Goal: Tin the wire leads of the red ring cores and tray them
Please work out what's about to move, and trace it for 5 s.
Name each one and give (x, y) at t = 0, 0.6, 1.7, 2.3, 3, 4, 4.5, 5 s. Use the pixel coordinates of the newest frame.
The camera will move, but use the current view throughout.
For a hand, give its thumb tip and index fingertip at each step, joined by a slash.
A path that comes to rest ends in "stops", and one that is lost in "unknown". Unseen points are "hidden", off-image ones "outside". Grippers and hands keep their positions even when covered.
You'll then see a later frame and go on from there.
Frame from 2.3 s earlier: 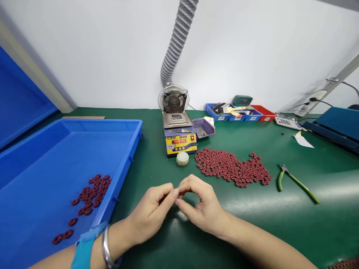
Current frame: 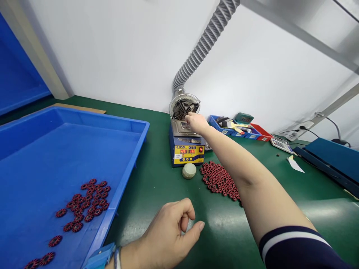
red wire-wound ring core: (187, 118) (192, 117) (191, 120) (192, 122) (194, 140) hidden hidden hidden
red wire-wound ring core: hidden hidden hidden hidden hidden hidden (271, 205) (245, 215)
left hand: (200, 223)/(192, 226) (201, 223)/(192, 226) (200, 223)/(192, 225) (201, 222)/(192, 226) (201, 211)/(192, 212) unknown
right hand: (190, 121)/(186, 122) (192, 119)/(190, 118) (191, 122)/(189, 121) (191, 125)/(188, 122) (192, 139)/(194, 138) (255, 242)/(255, 237) (270, 209)/(272, 207) (246, 220)/(243, 212)

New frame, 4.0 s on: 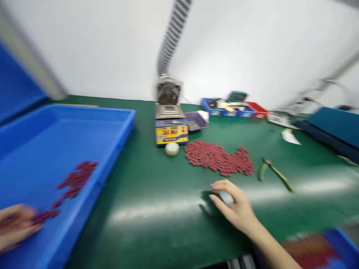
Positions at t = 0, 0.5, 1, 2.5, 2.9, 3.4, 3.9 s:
red wire-wound ring core: hidden (250, 174) (212, 178) (181, 138) (174, 97) (169, 100) (167, 96)
right hand: (217, 197)/(216, 193) (248, 177)/(251, 176) (212, 181)/(212, 177) (179, 139)/(179, 138) (173, 100)/(173, 102) (169, 105)/(168, 104) (167, 99)/(166, 101)

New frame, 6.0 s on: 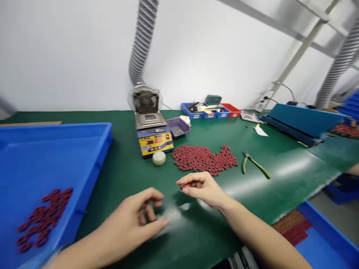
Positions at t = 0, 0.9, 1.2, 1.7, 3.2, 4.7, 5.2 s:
red wire-wound ring core: (182, 186) (167, 195) (166, 198) (171, 181) (149, 107) hidden hidden
left hand: (168, 221)/(162, 206) (161, 190)/(151, 208) (166, 199)/(156, 199) (149, 170)/(144, 185) (161, 193)/(155, 193) unknown
right hand: (182, 191)/(180, 183) (163, 204)/(164, 197) (164, 208)/(162, 199) (169, 187)/(166, 180) (148, 111)/(149, 108) (228, 178)/(230, 175) (225, 168)/(227, 168)

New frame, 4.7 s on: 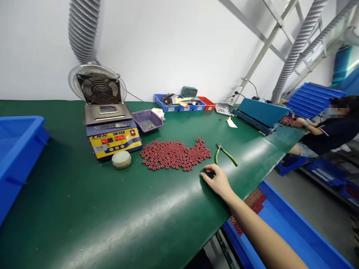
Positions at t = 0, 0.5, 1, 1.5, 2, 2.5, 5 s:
red wire-wound ring core: hidden (201, 162) (171, 166) (119, 108) (105, 99) (103, 100) hidden
red wire-wound ring core: hidden hidden hidden (164, 191) (164, 191) (164, 191) (127, 112)
right hand: (202, 172)/(203, 169) (199, 162)/(201, 162) (172, 168)/(172, 164) (116, 107)/(117, 110) (104, 103)/(104, 104) (103, 105)/(102, 104) (126, 114)/(126, 112)

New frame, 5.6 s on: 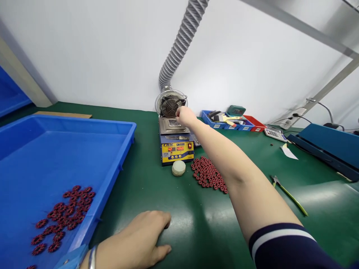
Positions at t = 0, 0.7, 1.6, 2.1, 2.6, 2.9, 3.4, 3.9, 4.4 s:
red wire-wound ring core: hidden hidden hidden (244, 198) (209, 157) (192, 127) (179, 115) (177, 116) (181, 127)
left hand: (168, 247)/(166, 236) (174, 233)/(171, 223) unknown
right hand: (179, 118)/(176, 117) (177, 118)/(177, 118) (229, 223)/(231, 213) (246, 200)/(247, 199) (208, 158)/(207, 154) (191, 128)/(189, 125) (180, 118)/(179, 120) (178, 120)/(177, 122) (181, 131)/(178, 127)

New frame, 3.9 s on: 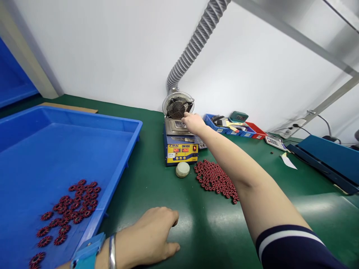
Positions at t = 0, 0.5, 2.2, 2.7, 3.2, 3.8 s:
red wire-wound ring core: (184, 118) (190, 129) hidden hidden hidden hidden
red wire-wound ring core: hidden hidden (240, 205) (198, 204) (199, 129) (187, 115)
left hand: (177, 247)/(175, 232) (187, 226)/(183, 215) unknown
right hand: (186, 122)/(183, 124) (189, 133)/(186, 129) (238, 207)/(237, 206) (199, 211)/(196, 205) (196, 130)/(197, 130) (185, 119)/(183, 119)

